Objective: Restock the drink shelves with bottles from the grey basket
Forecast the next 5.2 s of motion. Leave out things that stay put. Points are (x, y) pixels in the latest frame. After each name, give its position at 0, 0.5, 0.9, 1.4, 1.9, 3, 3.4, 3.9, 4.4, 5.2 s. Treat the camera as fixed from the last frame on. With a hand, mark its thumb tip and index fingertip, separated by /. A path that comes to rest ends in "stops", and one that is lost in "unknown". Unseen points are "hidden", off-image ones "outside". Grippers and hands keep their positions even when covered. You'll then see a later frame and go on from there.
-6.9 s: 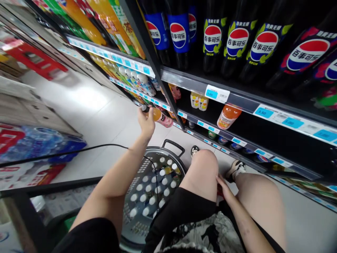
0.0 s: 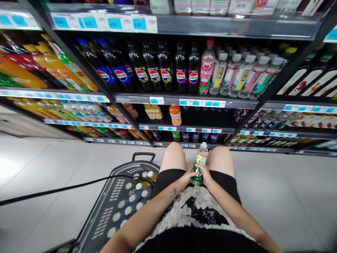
green-label bottle with white cap: (200, 166) (199, 158) (200, 158) (195, 162) (195, 163) (196, 164) (199, 166) (196, 166) (195, 165) (193, 162)
left hand: (199, 170)/(200, 165) (199, 172)/(198, 168) (201, 178)/(200, 170) (202, 183)/(199, 170) (201, 183)/(201, 175) (195, 184)/(203, 182) (199, 186)/(204, 179) (201, 188)/(204, 176) (201, 184)/(201, 173) (199, 178)/(199, 168)
right hand: (195, 163)/(196, 164) (196, 157)/(196, 160) (201, 155)/(196, 157) (202, 157)/(188, 165) (202, 156)/(191, 164) (199, 165)/(196, 159) (196, 174)/(197, 164) (192, 180)/(195, 163) (198, 162)/(192, 163) (198, 155)/(190, 161)

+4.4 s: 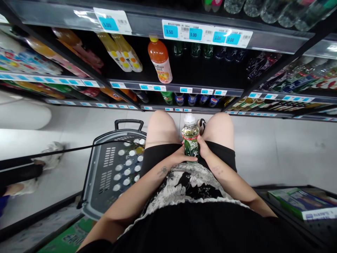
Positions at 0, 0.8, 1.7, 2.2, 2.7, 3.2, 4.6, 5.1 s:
green-label bottle with white cap: (191, 138) (189, 134) (188, 134) (188, 134) (190, 132) (197, 81) (212, 72) hidden
left hand: (198, 160)/(198, 146) (196, 153)/(196, 140) (196, 153)/(196, 142) (196, 154)/(196, 143) (196, 153)/(196, 143) (193, 149)/(193, 144) (189, 143)/(190, 141) (185, 139)/(188, 138)
right hand: (195, 137)/(187, 136) (196, 128)/(184, 134) (196, 127)/(184, 135) (195, 128)/(184, 136) (190, 135)/(186, 135) (193, 89)/(198, 79) (207, 71)/(214, 71) unknown

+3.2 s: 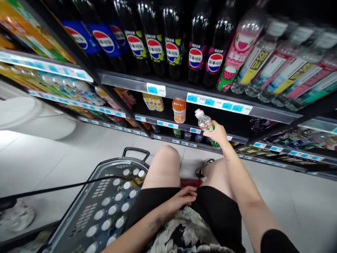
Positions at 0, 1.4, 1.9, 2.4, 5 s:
green-label bottle with white cap: (209, 129) (221, 119) hidden hidden (217, 109)
left hand: (197, 197)/(197, 188) (193, 188)/(194, 184) (190, 182)/(192, 180) (192, 184)/(193, 183) unknown
right hand: (204, 134)/(209, 126) (217, 117)/(223, 117) unknown

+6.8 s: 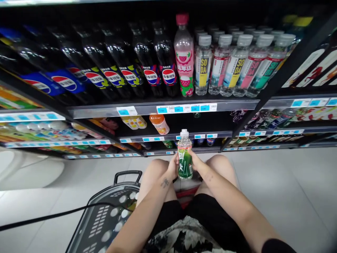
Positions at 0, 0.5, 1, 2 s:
green-label bottle with white cap: (185, 157) (185, 148) (181, 146) (182, 146)
left hand: (179, 151)/(176, 163) (179, 147)/(189, 150) unknown
right hand: (186, 147)/(178, 154) (192, 133)/(179, 136) (188, 129)/(172, 138) (182, 129)/(178, 136)

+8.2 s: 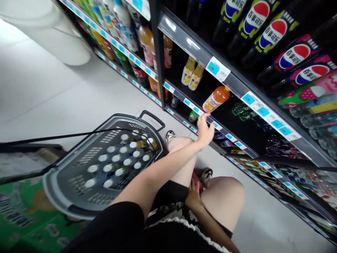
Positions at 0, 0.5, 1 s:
left hand: (209, 124)/(209, 115) (132, 150)/(124, 150) unknown
right hand: (186, 197)/(181, 185) (187, 189)/(188, 183) (185, 189)/(187, 181)

